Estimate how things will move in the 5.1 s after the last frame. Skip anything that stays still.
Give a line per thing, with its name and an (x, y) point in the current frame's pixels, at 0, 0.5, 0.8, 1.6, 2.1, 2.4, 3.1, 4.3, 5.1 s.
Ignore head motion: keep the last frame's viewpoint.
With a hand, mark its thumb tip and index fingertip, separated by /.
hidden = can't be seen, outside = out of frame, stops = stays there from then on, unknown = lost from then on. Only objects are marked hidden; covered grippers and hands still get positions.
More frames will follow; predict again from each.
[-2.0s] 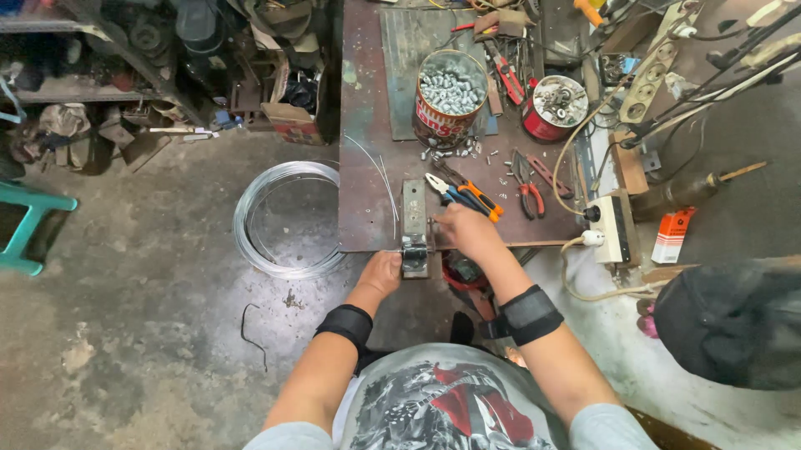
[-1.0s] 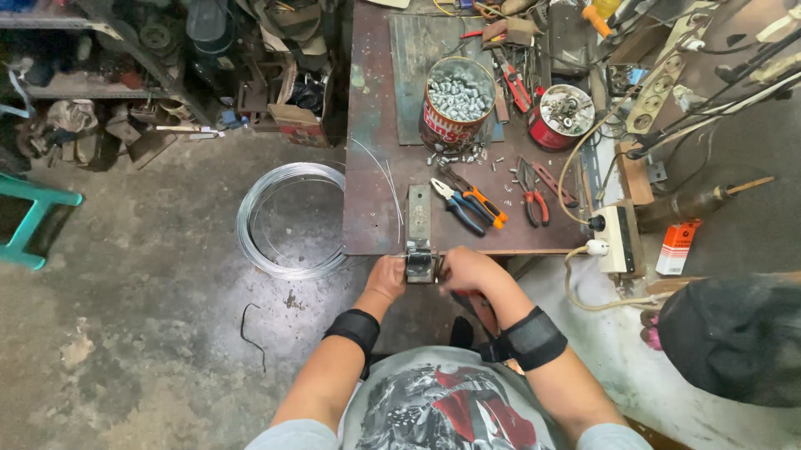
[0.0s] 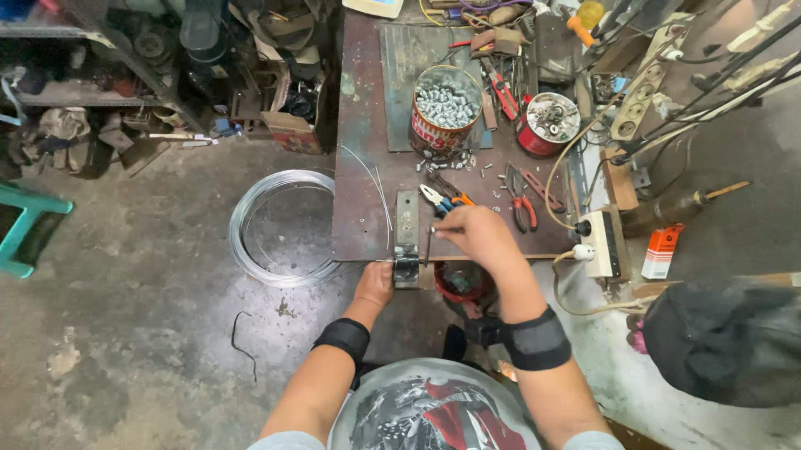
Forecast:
metal hand crank with winding rod: (428, 247) (427, 275) (430, 240) (431, 262) (429, 271) (433, 248) (432, 244) (432, 244) (430, 263)
right hand: (439, 236)/(436, 224) (446, 301)/(441, 288) (441, 224)/(439, 217) (453, 276)/(448, 266) (442, 285)/(442, 279) (444, 248)/(440, 237) (448, 235)/(444, 222) (442, 245)/(439, 238) (438, 269)/(440, 263)

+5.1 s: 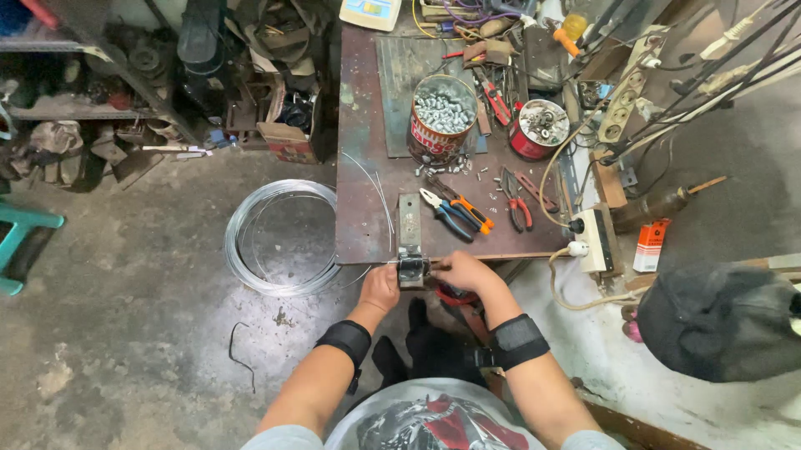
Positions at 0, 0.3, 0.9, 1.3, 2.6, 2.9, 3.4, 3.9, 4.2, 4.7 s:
metal hand crank with winding rod: (427, 270) (428, 277) (431, 245) (427, 258) (429, 259) (426, 256) (430, 246) (432, 269) (426, 246) (431, 248)
left hand: (394, 266)/(399, 269) (393, 264)/(398, 261) (395, 264)/(395, 266) (395, 263)/(394, 265) (391, 269)/(393, 261) stops
right hand: (435, 275)/(437, 270) (440, 300)/(440, 302) (441, 232)/(439, 222) (443, 258)/(433, 248) (445, 268)/(439, 258) (437, 255)/(429, 239) (440, 243)/(435, 233) (452, 283)/(444, 272) (439, 246)/(434, 236) (447, 234)/(440, 224)

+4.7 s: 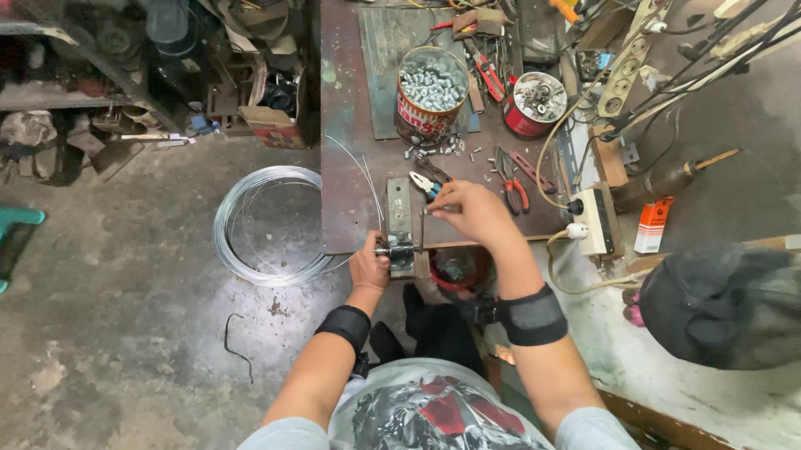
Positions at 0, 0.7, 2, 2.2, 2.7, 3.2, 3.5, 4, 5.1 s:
metal hand crank with winding rod: (422, 233) (421, 229) (423, 232) (422, 229) (425, 250) (426, 266) (425, 260) (426, 268) (424, 245)
right hand: (438, 218)/(431, 207) (430, 218)/(428, 209) (438, 225)/(431, 215) (437, 214)/(429, 203) (433, 254)/(431, 247) (438, 295)/(434, 286) (433, 282)/(434, 279) (443, 298)/(437, 288) (442, 248)/(436, 237)

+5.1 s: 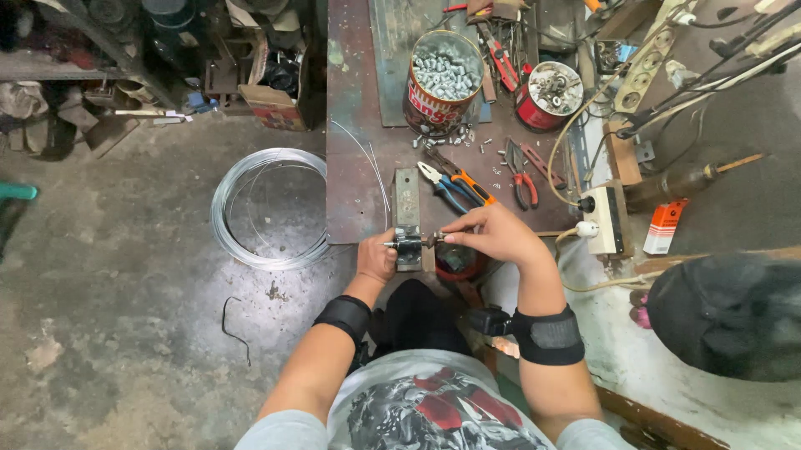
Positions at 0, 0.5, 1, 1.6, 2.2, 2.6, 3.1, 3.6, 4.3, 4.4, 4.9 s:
metal hand crank with winding rod: (432, 240) (432, 226) (430, 222) (429, 223) (427, 226) (427, 246) (434, 260) (428, 222) (428, 229) (428, 251) (429, 226)
right hand: (450, 243)/(444, 232) (445, 213)/(442, 201) (440, 203)/(438, 194) (440, 205)/(435, 194) (439, 214)/(432, 204) (438, 258)/(434, 244) (453, 290)/(444, 278) (436, 212)/(433, 204) (441, 223)/(441, 223) (441, 253)/(444, 241) (435, 215)/(442, 216)

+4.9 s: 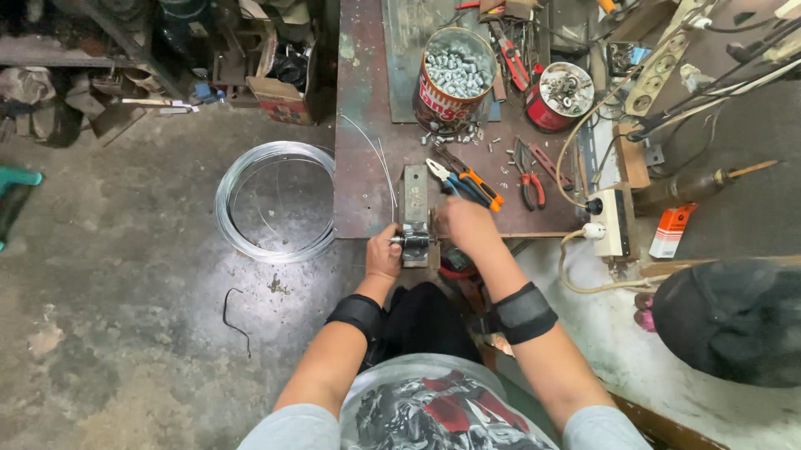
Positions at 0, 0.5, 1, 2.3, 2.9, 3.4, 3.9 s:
metal hand crank with winding rod: (434, 228) (439, 219) (440, 233) (438, 242) (438, 256) (434, 224) (437, 236)
right hand: (441, 217)/(448, 217) (449, 211)/(445, 199) (459, 232)/(452, 220) (458, 257)/(452, 243) (456, 285)/(451, 274) (444, 210)/(438, 202) (453, 240)/(450, 227)

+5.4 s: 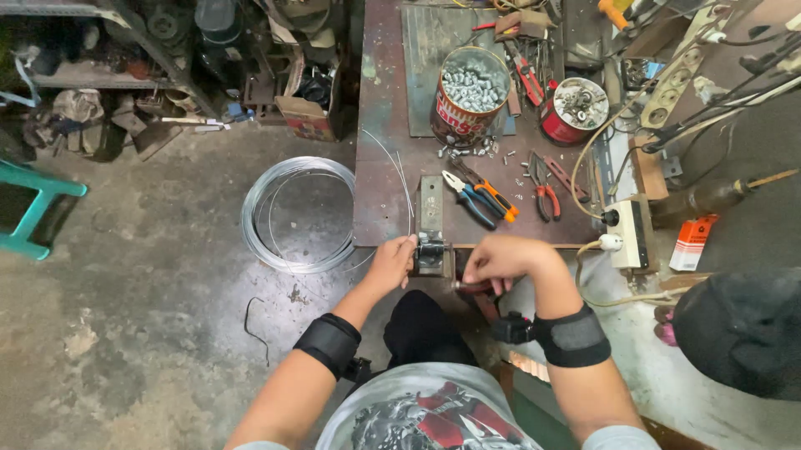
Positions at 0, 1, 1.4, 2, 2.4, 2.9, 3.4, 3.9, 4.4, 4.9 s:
metal hand crank with winding rod: (453, 264) (449, 251) (450, 238) (445, 254) stops
short piece of silver wire: (411, 244) (409, 246) (377, 244) (388, 238) (393, 217) (425, 173) (419, 162) (419, 159) (420, 154) (422, 152)
orange-handled cutting pliers: (483, 188) (483, 188) (483, 188) (483, 188) (483, 188) (484, 172) (481, 168) (479, 151) (481, 145) (476, 158)
left hand: (414, 238)/(414, 258) (411, 240)/(408, 258) (378, 236)/(376, 254) (387, 241)/(387, 235) (397, 222)/(395, 211) (425, 177)/(427, 158) (421, 161)/(423, 159) (423, 164)/(423, 154) (421, 159)/(421, 149) (420, 152)/(426, 148)
right hand: (469, 280)/(468, 285) (454, 260)/(455, 251) (463, 225)/(461, 222) (454, 258)/(456, 251) (453, 273)/(452, 252) (476, 201)/(488, 188) (477, 196)/(483, 187) (483, 183)/(482, 168) (481, 179)/(480, 161) (466, 190)/(476, 187)

